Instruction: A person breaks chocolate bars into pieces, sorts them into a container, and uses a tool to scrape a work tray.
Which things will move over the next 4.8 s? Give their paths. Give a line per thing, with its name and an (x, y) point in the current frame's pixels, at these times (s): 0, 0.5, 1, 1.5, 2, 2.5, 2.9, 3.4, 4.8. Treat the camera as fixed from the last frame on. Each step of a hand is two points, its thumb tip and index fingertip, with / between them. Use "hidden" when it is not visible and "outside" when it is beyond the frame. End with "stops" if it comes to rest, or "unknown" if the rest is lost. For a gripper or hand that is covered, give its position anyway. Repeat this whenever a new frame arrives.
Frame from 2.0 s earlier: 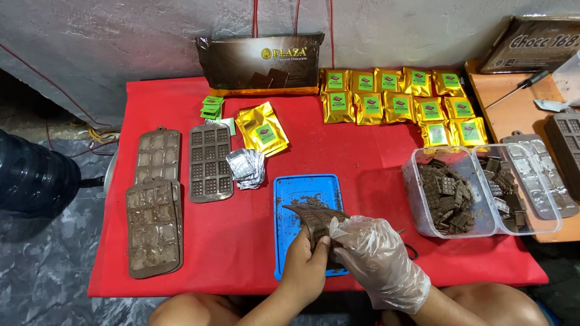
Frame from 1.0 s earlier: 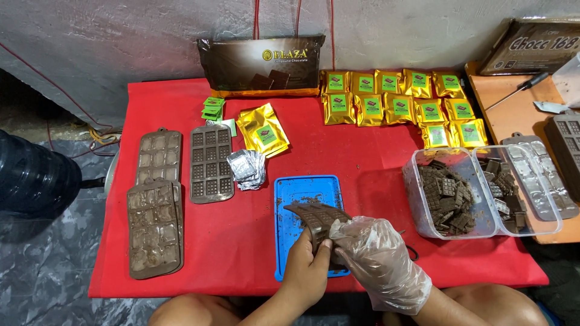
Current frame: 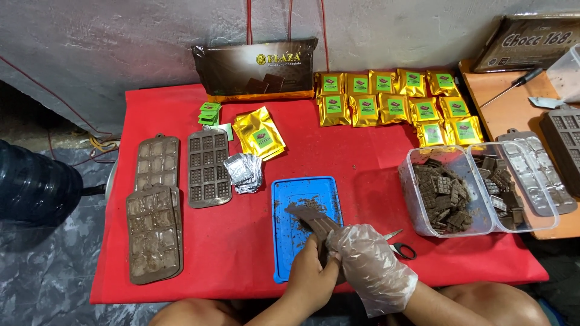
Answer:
brown silicone chocolate mold: (324, 231) (321, 227) (328, 232) (331, 237) (335, 236) (332, 233) (335, 235) (334, 237) (322, 232)
left hand: (337, 253)/(335, 236) (320, 238)/(332, 226) (316, 233)/(325, 216) (334, 240)/(330, 227) (323, 237)/(331, 227) (319, 229)/(325, 228) (316, 228)/(327, 231) (307, 220)/(328, 226) (318, 227)/(336, 235)
right hand: (337, 249)/(329, 241) (331, 246)/(326, 235) (334, 238)/(349, 210) (344, 233)/(340, 203) (359, 219)/(349, 199) (361, 224)/(359, 196) (358, 223)/(358, 196) (363, 224)/(360, 196) (327, 238)/(320, 218)

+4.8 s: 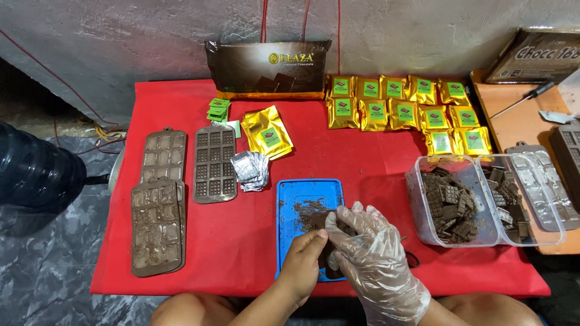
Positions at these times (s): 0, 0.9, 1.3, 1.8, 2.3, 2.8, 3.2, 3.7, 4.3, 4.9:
brown silicone chocolate mold: (330, 236) (327, 231) (330, 230) (325, 223) (322, 224) (327, 226) (327, 225) (335, 226) (339, 227) (328, 223)
left hand: (325, 231)/(343, 241) (319, 226)/(327, 242) (320, 225)/(339, 233) (318, 221)/(332, 230) (317, 220)/(328, 234) (317, 219)/(332, 230) (316, 220)/(329, 234) (308, 216)/(327, 220) (326, 226)/(342, 237) (323, 226)/(339, 235)
right hand: (335, 244)/(328, 223) (331, 253)/(337, 252) (347, 239)/(331, 218) (322, 258)/(325, 227) (322, 263)/(324, 220) (325, 264)/(326, 219) (324, 264)/(323, 230) (344, 242)/(367, 201) (375, 228)/(382, 194) (329, 242)/(325, 231)

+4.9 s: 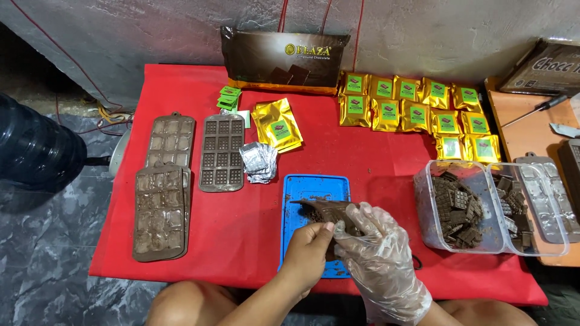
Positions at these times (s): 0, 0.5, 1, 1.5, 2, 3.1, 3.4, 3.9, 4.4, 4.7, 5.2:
left hand: (331, 223)/(347, 233) (332, 222)/(343, 241) (331, 221)/(344, 235) (332, 222)/(346, 237) (328, 220)/(329, 243) (326, 218)/(341, 232) (327, 219)/(342, 231) (329, 222)/(338, 241) (326, 218)/(337, 235) (332, 223)/(343, 240) (327, 220)/(335, 238)
right hand: (337, 239)/(334, 228) (335, 245)/(335, 234) (336, 244)/(338, 233) (340, 240)/(339, 232) (335, 251)/(339, 255) (334, 249)/(340, 228) (333, 246)/(341, 219) (335, 251)/(340, 220) (330, 255)/(340, 224) (337, 258)/(341, 222) (332, 256)/(332, 232)

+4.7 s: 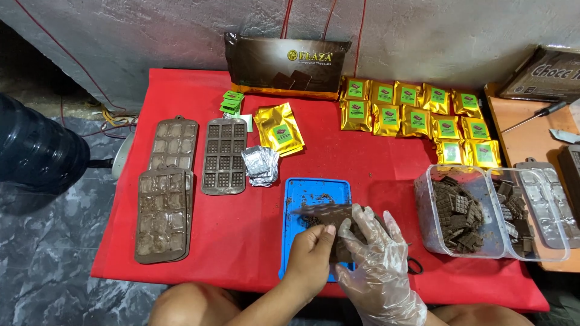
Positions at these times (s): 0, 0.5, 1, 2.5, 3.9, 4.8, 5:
brown silicone chocolate mold: (337, 225) (337, 226) (337, 225) (349, 230) stops
left hand: (333, 226)/(344, 243) (328, 223)/(335, 241) (322, 219)/(340, 226) (343, 245)/(352, 232) (343, 250)/(349, 241) (342, 242)/(348, 232) (340, 242)/(345, 231)
right hand: (337, 260)/(342, 225) (333, 259)/(332, 235) (338, 250)/(334, 236) (352, 248)/(369, 200) (351, 249)/(358, 220) (362, 239)/(364, 209) (346, 253)/(360, 206)

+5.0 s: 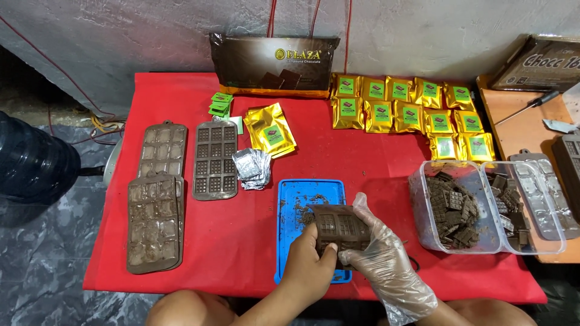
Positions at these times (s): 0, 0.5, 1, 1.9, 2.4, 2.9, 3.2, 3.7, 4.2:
left hand: (334, 244)/(339, 232) (330, 240)/(338, 229) (336, 241)/(339, 226) (339, 242)/(340, 225) (334, 237)/(336, 221) (337, 240)/(339, 225) (336, 240)/(339, 223) (333, 240)/(337, 222) (339, 247)/(344, 232)
right hand: (341, 255)/(353, 206) (346, 253)/(351, 208) (354, 248)/(351, 210) (350, 258)/(353, 207) (349, 265)/(357, 200) (346, 265)/(359, 196) (344, 266)/(360, 195) (351, 257)/(353, 208) (356, 240)/(356, 216)

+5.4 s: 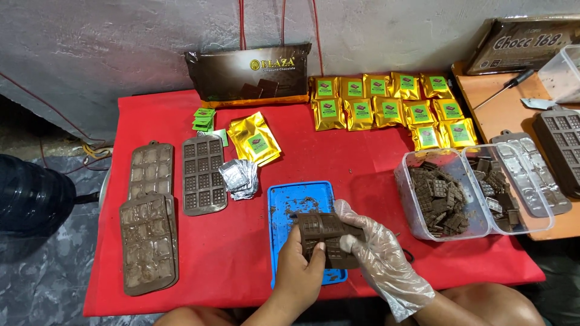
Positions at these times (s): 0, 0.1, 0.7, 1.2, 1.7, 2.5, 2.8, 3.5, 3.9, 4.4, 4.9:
brown silicone chocolate mold: (328, 237) (327, 236) (327, 234) (327, 237) (329, 239) (342, 245) (335, 239) (326, 250) (319, 238) (345, 233) (342, 256)
left hand: (322, 243)/(324, 226) (322, 243)/(325, 226) (320, 243)/(323, 227) (323, 244)/(325, 229) (325, 249)/(327, 227) (341, 265)/(343, 239) (333, 252)/(331, 229) (307, 235)/(320, 219) (308, 237)/(327, 220) (323, 249)/(329, 217) (321, 241)/(336, 233)
right hand: (344, 240)/(342, 217) (347, 239)/(341, 217) (335, 261)/(336, 216) (347, 252)/(340, 219) (355, 239)/(345, 220) (358, 224)/(362, 199) (357, 235)/(342, 200) (349, 208)/(325, 210) (321, 272)/(335, 215) (338, 261)/(332, 224) (348, 234)/(335, 240)

